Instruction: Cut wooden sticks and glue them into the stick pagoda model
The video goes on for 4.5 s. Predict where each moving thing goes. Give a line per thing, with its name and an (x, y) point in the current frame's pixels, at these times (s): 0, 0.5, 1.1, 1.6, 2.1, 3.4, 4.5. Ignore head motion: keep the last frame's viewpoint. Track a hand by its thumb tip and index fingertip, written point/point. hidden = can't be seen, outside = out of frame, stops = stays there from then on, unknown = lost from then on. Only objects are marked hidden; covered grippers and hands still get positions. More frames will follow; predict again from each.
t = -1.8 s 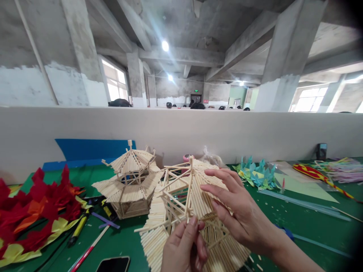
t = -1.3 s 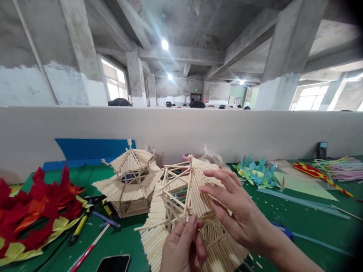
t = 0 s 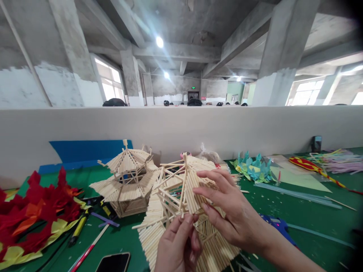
short wooden stick: (183, 214) (196, 235) outside outside outside outside outside
left hand: (196, 215)/(198, 220) (208, 252)/(203, 248) outside outside outside outside outside
right hand: (210, 205)/(195, 195) (257, 204)/(245, 187) outside outside outside outside outside

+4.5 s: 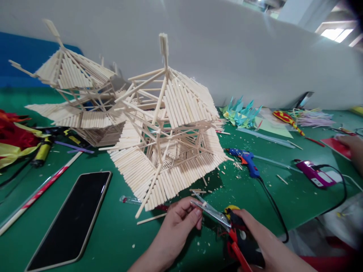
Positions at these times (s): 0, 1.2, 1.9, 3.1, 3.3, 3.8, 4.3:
red and yellow handled scissors: (234, 229) (234, 236) (233, 237) (226, 222) (225, 219) (225, 218) (222, 215)
left hand: (203, 208)/(206, 211) (206, 213)/(210, 222) (205, 215)/(210, 221) (199, 209)/(206, 206) (198, 205)/(203, 202) (199, 201)/(202, 196) (206, 203)/(205, 195)
right hand: (247, 264)/(227, 219) (235, 255)/(227, 227) (231, 251)/(229, 231) (243, 234)/(227, 206) (253, 208)/(233, 202) (254, 204)/(233, 201) (230, 212)/(223, 203)

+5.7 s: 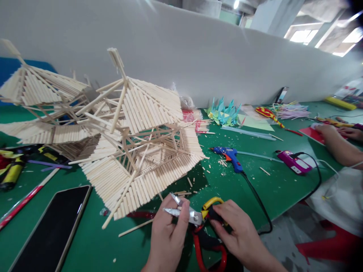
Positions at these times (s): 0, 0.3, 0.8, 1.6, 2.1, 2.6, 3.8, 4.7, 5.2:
short wooden stick: hidden hidden hidden hidden (184, 204) (183, 211) (190, 215) (190, 217) (191, 218)
red and yellow handled scissors: (205, 221) (204, 221) (204, 220) (215, 221) (216, 224) (216, 226) (213, 234) stops
left hand: (188, 205)/(192, 210) (186, 205)/(190, 210) (187, 205)/(191, 208) (183, 213)/(189, 206) (186, 208)/(189, 217) (183, 218)/(191, 219) (189, 223)/(195, 225) (191, 217)/(191, 240) (193, 216)/(196, 233)
right hand: (215, 221)/(210, 214) (219, 225)/(214, 217) (214, 240)/(211, 209) (219, 240)/(214, 207) unknown

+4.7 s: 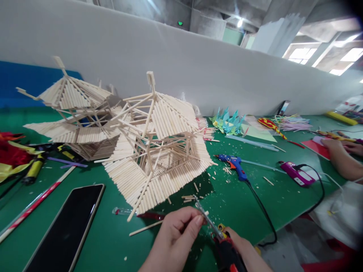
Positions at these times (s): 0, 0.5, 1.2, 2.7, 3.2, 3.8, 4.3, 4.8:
red and yellow handled scissors: (222, 240) (222, 239) (222, 240) hidden hidden (222, 239) (224, 244) (222, 248)
left hand: (205, 216)/(204, 238) (206, 216)/(208, 232) (204, 223)/(208, 233) (201, 219)/(200, 235) (199, 224)/(206, 224) (201, 224)/(206, 231) (204, 225)/(208, 237) (202, 224)/(206, 237)

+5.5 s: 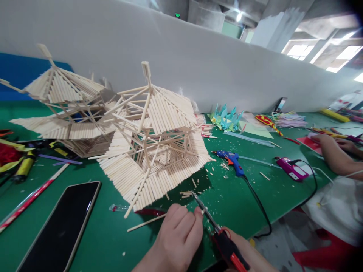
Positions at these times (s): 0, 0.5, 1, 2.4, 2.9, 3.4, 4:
short wooden stick: (202, 212) (203, 216) (186, 220) hidden hidden (121, 148) (128, 148)
red and yellow handled scissors: (219, 232) (220, 234) (255, 209) (224, 189) stops
blue hot glue gun: (232, 159) (232, 159) (232, 159) (229, 158) (230, 145) (232, 106) hidden
left hand: (199, 224)/(205, 215) (199, 222)/(202, 231) (191, 217)/(190, 230) unknown
right hand: (214, 259)/(209, 244) (216, 243)/(210, 241) (241, 233)/(234, 235) (231, 165)/(234, 165) unknown

